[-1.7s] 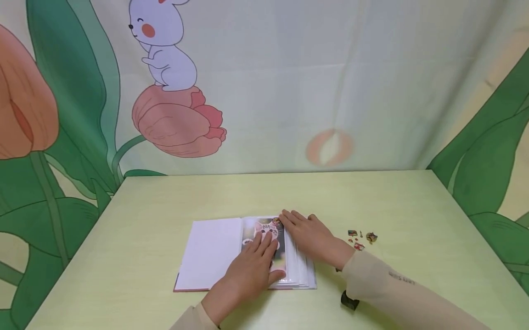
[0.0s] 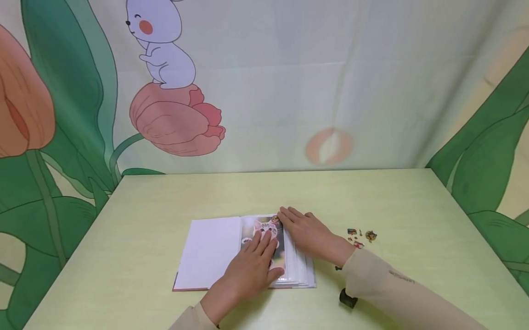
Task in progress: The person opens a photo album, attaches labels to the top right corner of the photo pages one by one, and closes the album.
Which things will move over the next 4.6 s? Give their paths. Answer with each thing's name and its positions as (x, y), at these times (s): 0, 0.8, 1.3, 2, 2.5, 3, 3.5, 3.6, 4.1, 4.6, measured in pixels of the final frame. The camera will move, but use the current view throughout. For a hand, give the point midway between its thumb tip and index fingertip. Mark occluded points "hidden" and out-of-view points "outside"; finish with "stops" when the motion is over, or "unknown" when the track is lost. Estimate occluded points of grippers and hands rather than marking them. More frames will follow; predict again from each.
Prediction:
right hand: (276, 215) (271, 225) (272, 220) (275, 215) (279, 212) (284, 220) (281, 229) stops

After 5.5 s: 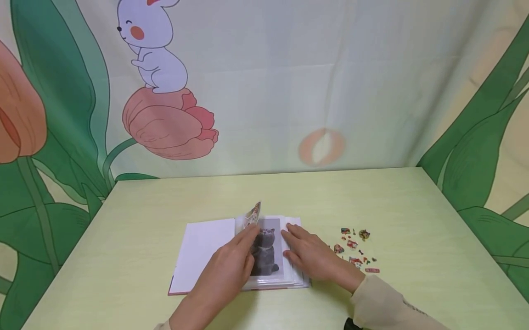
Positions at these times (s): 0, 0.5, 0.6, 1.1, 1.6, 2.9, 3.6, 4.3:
left hand: (250, 230) (223, 225) (219, 225) (203, 231) (199, 241) (206, 251) (210, 246) (231, 236)

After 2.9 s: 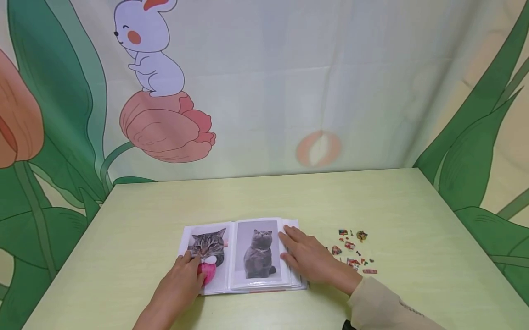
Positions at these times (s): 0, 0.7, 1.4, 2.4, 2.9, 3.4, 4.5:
left hand: (204, 254) (208, 249) (228, 238) (272, 237) (300, 238) (311, 237) (319, 244)
right hand: (274, 235) (274, 233) (301, 223) (337, 221) (343, 224) stops

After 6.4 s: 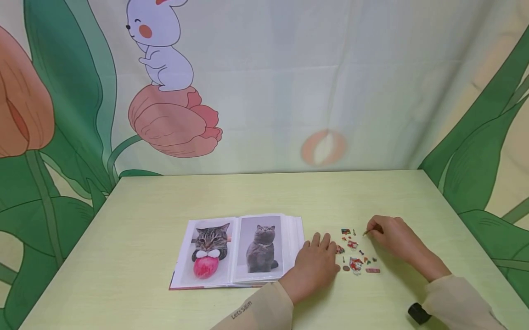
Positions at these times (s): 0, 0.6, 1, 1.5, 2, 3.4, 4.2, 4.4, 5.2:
small yellow cartoon sticker: (367, 232) (367, 233) (366, 233) (366, 233) (360, 223) (307, 214) (262, 217) (255, 216) (232, 215)
left hand: (322, 245) (319, 247) (319, 248) (319, 237) (297, 221) (222, 221) (215, 231) (215, 233) (215, 236)
right hand: (351, 225) (351, 226) (351, 226) (351, 225) (346, 216) (295, 204) (257, 208) (251, 206) (231, 206)

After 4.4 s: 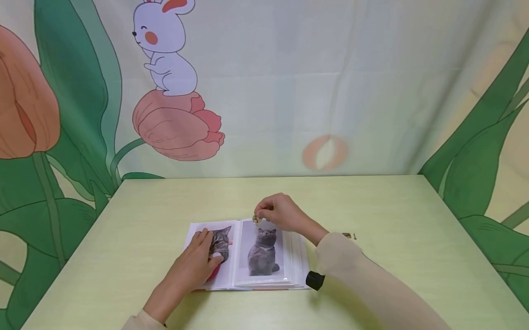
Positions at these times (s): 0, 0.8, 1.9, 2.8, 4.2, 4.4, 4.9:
small yellow cartoon sticker: (256, 219) (233, 218) (230, 224) (230, 229) stops
right hand: (252, 209) (233, 209) (229, 212) (228, 216) (223, 237) stops

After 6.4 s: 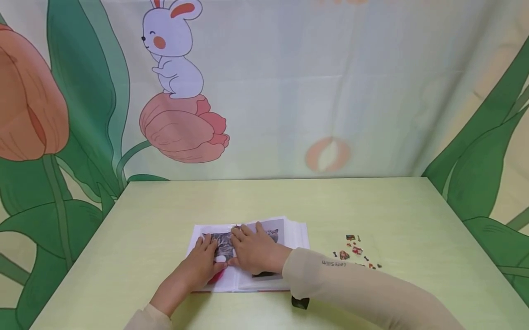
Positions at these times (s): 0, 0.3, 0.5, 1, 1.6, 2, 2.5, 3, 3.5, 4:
right hand: (228, 239) (230, 236) (232, 232) (230, 236) (233, 230) (233, 228) (229, 237) (229, 236) (232, 231) (234, 228)

